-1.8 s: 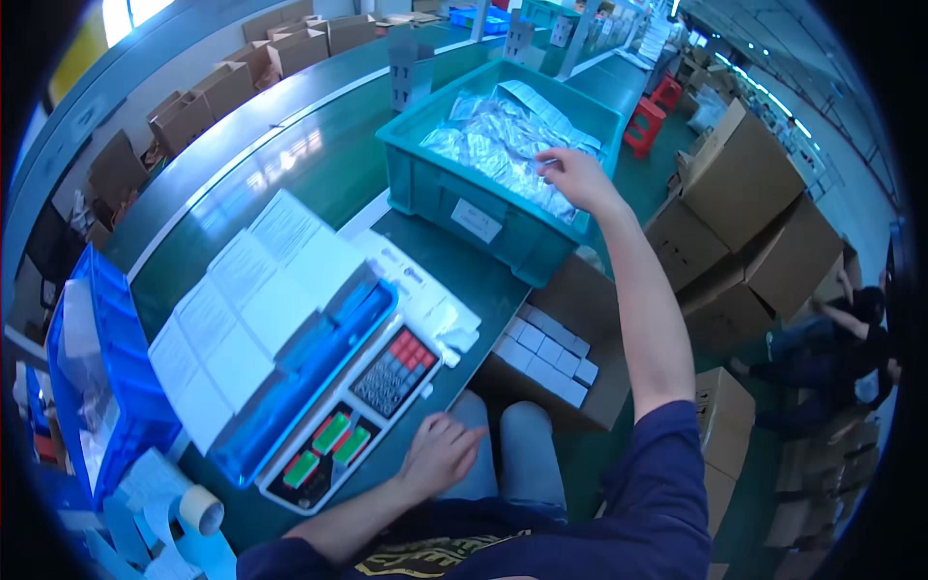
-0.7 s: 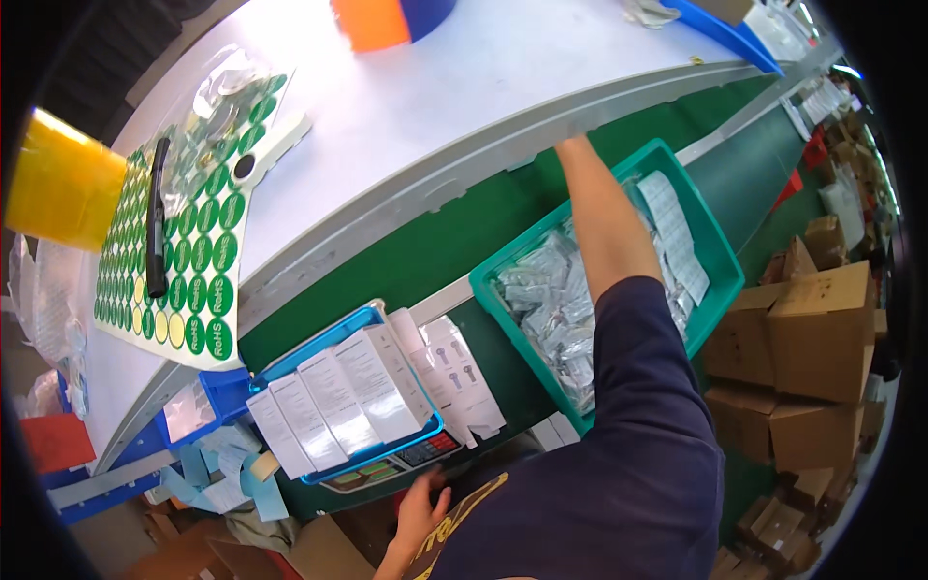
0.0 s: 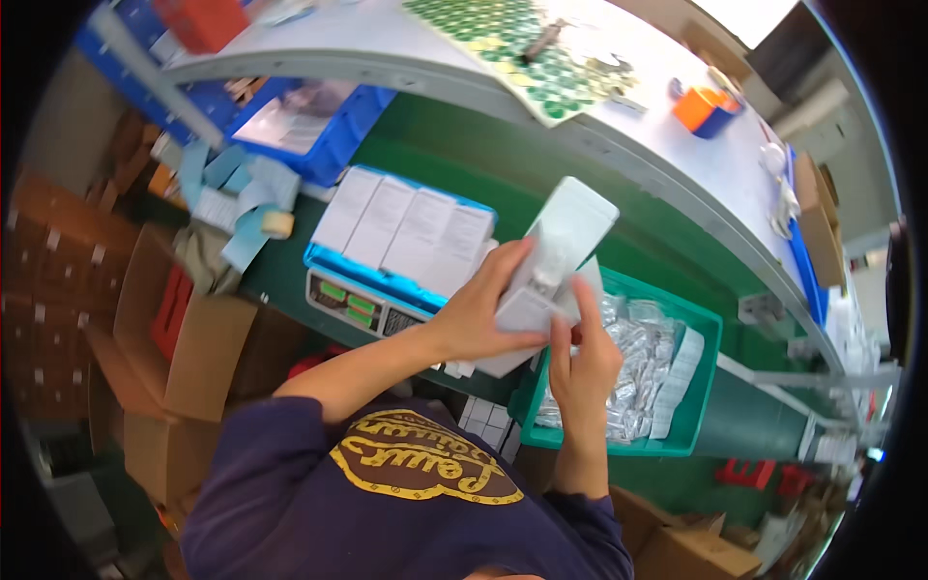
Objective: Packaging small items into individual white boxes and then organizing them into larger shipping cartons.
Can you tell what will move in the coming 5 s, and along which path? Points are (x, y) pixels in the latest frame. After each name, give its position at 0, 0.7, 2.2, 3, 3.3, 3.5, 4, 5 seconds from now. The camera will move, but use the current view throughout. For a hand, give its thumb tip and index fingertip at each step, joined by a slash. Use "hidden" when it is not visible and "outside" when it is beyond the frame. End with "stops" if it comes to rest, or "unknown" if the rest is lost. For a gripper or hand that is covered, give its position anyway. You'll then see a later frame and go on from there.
row of white product boxes: (403, 232) (403, 232) (403, 232) (403, 232) (403, 232) (403, 232) (402, 227) (356, 231)
white product box: (542, 290) (361, 436) (379, 206) (379, 206) (389, 197) (339, 174) (367, 215) (326, 214)
left hand: (537, 346)/(531, 243) (363, 448)/(347, 384) (104, 391)/(115, 410) (292, 182)/(303, 181) (380, 204)/(374, 181) (323, 195)/(322, 155) (333, 201)/(335, 187) (275, 195)/(294, 182)
right hand: (555, 316)/(566, 296) (347, 412)/(342, 390) (501, 256)/(507, 247) (478, 249)/(494, 237) (393, 209)/(423, 193) (366, 208)/(401, 179) (477, 243)/(509, 242) (458, 300)/(476, 295)

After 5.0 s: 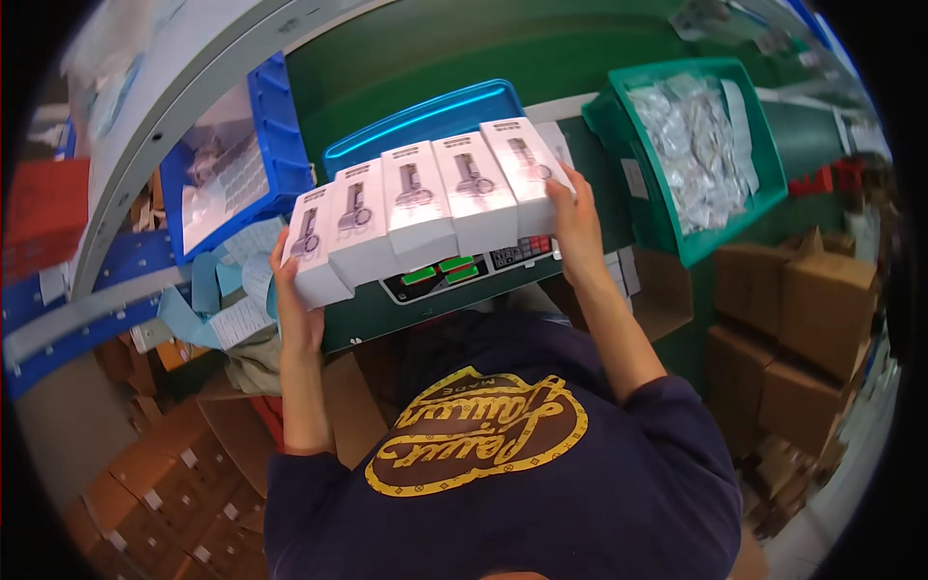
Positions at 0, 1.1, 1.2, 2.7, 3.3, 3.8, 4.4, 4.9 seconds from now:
row of white product boxes: (423, 206) (666, 280) (664, 276) (675, 292) hidden hidden hidden hidden
white product box: (360, 222) (635, 259) (632, 254) hidden hidden hidden hidden hidden
white product box: hidden hidden hidden hidden (651, 10) (651, 10) (651, 10) (614, 26)
small clear bag of parts: hidden hidden hidden hidden hidden (660, 128) (685, 105) hidden
left hand: (288, 259)/(288, 229) (617, 233)/(611, 231) (615, 229)/(610, 229) (630, 366)/(633, 360) (494, 297)/(489, 280) (480, 238)/(483, 224) (530, 213)/(530, 198) (522, 235)/(518, 220)
right hand: (559, 186)/(560, 169) (673, 314)/(673, 317) (671, 312)/(671, 316) (606, 406)/(603, 402) (729, 221)/(728, 208) (658, 133)/(666, 123) (698, 109)/(700, 104) outside

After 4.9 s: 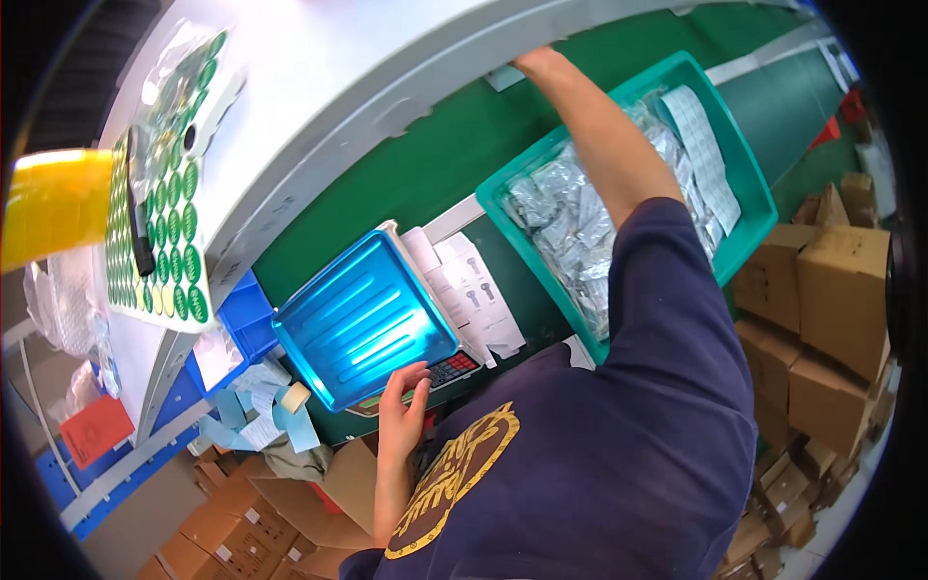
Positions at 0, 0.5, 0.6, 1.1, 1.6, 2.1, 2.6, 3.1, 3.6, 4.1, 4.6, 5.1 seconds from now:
white product box: (506, 75) (386, 205) (387, 280) (380, 496) (355, 512) (379, 496) (317, 347) (326, 348) (331, 350) (321, 354) (311, 357) (311, 357)
white product box: (675, 6) (675, 6) (675, 6) (675, 6) (675, 6) (675, 6) (675, 6) (675, 6) hidden hidden hidden (395, 414)
small clear bag of parts: hidden hidden hidden hidden hidden hidden hidden (594, 146) hidden hidden hidden (376, 437)
left hand: (425, 383)/(423, 367) (407, 273)/(333, 243) (430, 300)/(348, 259) (403, 489)/(358, 450) (374, 502)/(321, 459) (380, 483)/(343, 440) (283, 333)/(264, 323) (313, 339)/(289, 320) (305, 324)/(287, 307) (309, 329)/(294, 316) (416, 229)/(387, 194) (432, 449)/(333, 422)
right hand: (485, 12)/(478, 6) (405, 198)/(425, 193) (388, 304)/(406, 292) (370, 488)/(356, 465) (343, 495)/(329, 478) (372, 472)/(353, 457) (314, 309)/(302, 292) (607, 155)/(617, 147) outside outside (559, 33)/(553, 24) (407, 450)/(390, 406)

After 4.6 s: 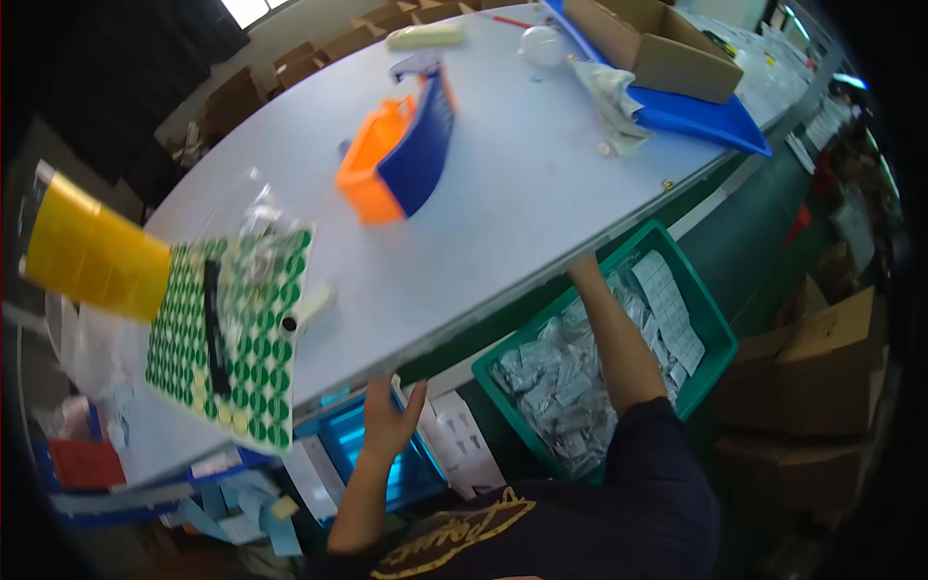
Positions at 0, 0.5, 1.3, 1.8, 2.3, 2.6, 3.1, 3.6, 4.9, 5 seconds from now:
white product box: hidden (386, 535) outside (350, 573) (388, 464) (366, 446) (366, 446) hidden hidden hidden
blue-backed strip of "50" labels: (256, 501) (256, 501) (256, 501) (256, 501) (257, 502) (229, 489) (180, 495) outside (747, 574) (753, 569)
left hand: (422, 388)/(401, 357) (422, 560)/(341, 529) outside/(299, 544) (339, 569)/(316, 536) (269, 518)/(263, 513) (229, 484)/(224, 484) (187, 498)/(170, 505) unknown
right hand: (549, 224)/(545, 213) (405, 554)/(393, 522) outside/(302, 567) (337, 550)/(330, 541) (370, 418)/(368, 412) (353, 400)/(351, 388) (353, 496)/(346, 484) outside outside outside/(768, 578)

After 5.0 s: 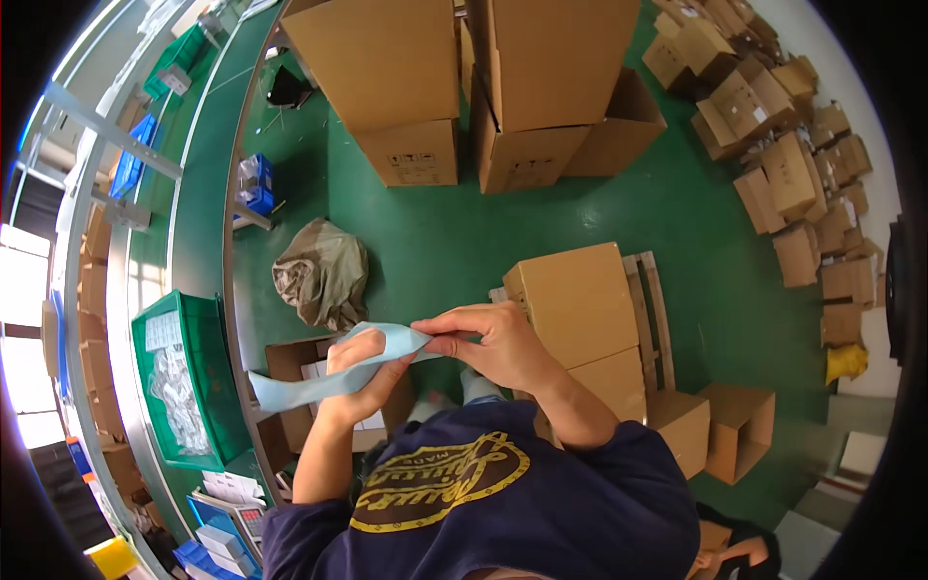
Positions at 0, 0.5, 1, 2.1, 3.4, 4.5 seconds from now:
blue-backed strip of "50" labels: (345, 368) (289, 173) (224, 101) (247, 118) (297, 147) (321, 145)
white "50" sticker: hidden hidden hidden (267, 37) (305, 68) (334, 82)
left hand: (406, 352)/(400, 350) (359, 207)/(355, 194) (291, 121)/(291, 114) (285, 86)/(295, 88) (317, 84)/(325, 75) (334, 93)/(326, 77)
right hand: (432, 348)/(421, 327) (389, 203)/(392, 187) (298, 108)/(298, 91) (267, 35)/(263, 39) (302, 67)/(308, 64) (333, 78)/(333, 78)

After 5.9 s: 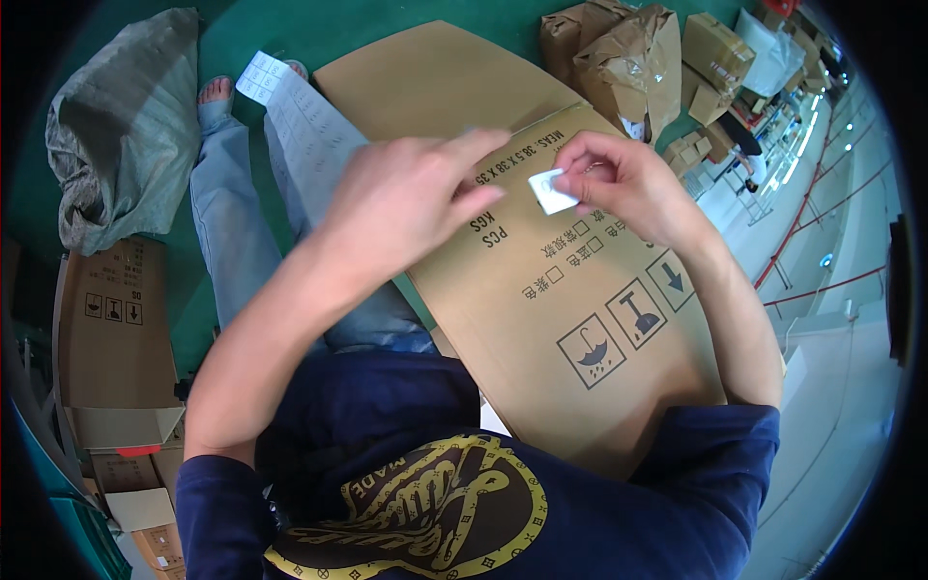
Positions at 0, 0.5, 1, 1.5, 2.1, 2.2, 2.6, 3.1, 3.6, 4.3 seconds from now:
blue-backed strip of "50" labels: (312, 145) (308, 244) (320, 239) (314, 238) (317, 233) (318, 231) (315, 283) outside (550, 576) (530, 494)
white "50" sticker: (552, 190) (555, 192) (548, 199) (548, 201) (550, 198) (550, 202) (585, 244) hidden hidden hidden
left hand: (501, 190)/(499, 147) (470, 377)/(539, 315) (467, 365)/(526, 324) (464, 368)/(523, 325) (466, 371)/(524, 324) (464, 372)/(521, 324) (425, 345)/(473, 297) unknown
right hand: (559, 186)/(558, 182) (555, 188)/(559, 188) (549, 193)/(556, 193) (551, 195)/(555, 194) (557, 196)/(556, 185) (562, 200)/(561, 187) (588, 230)/(589, 204) outside (505, 572)/(511, 561) (515, 505)/(520, 493)

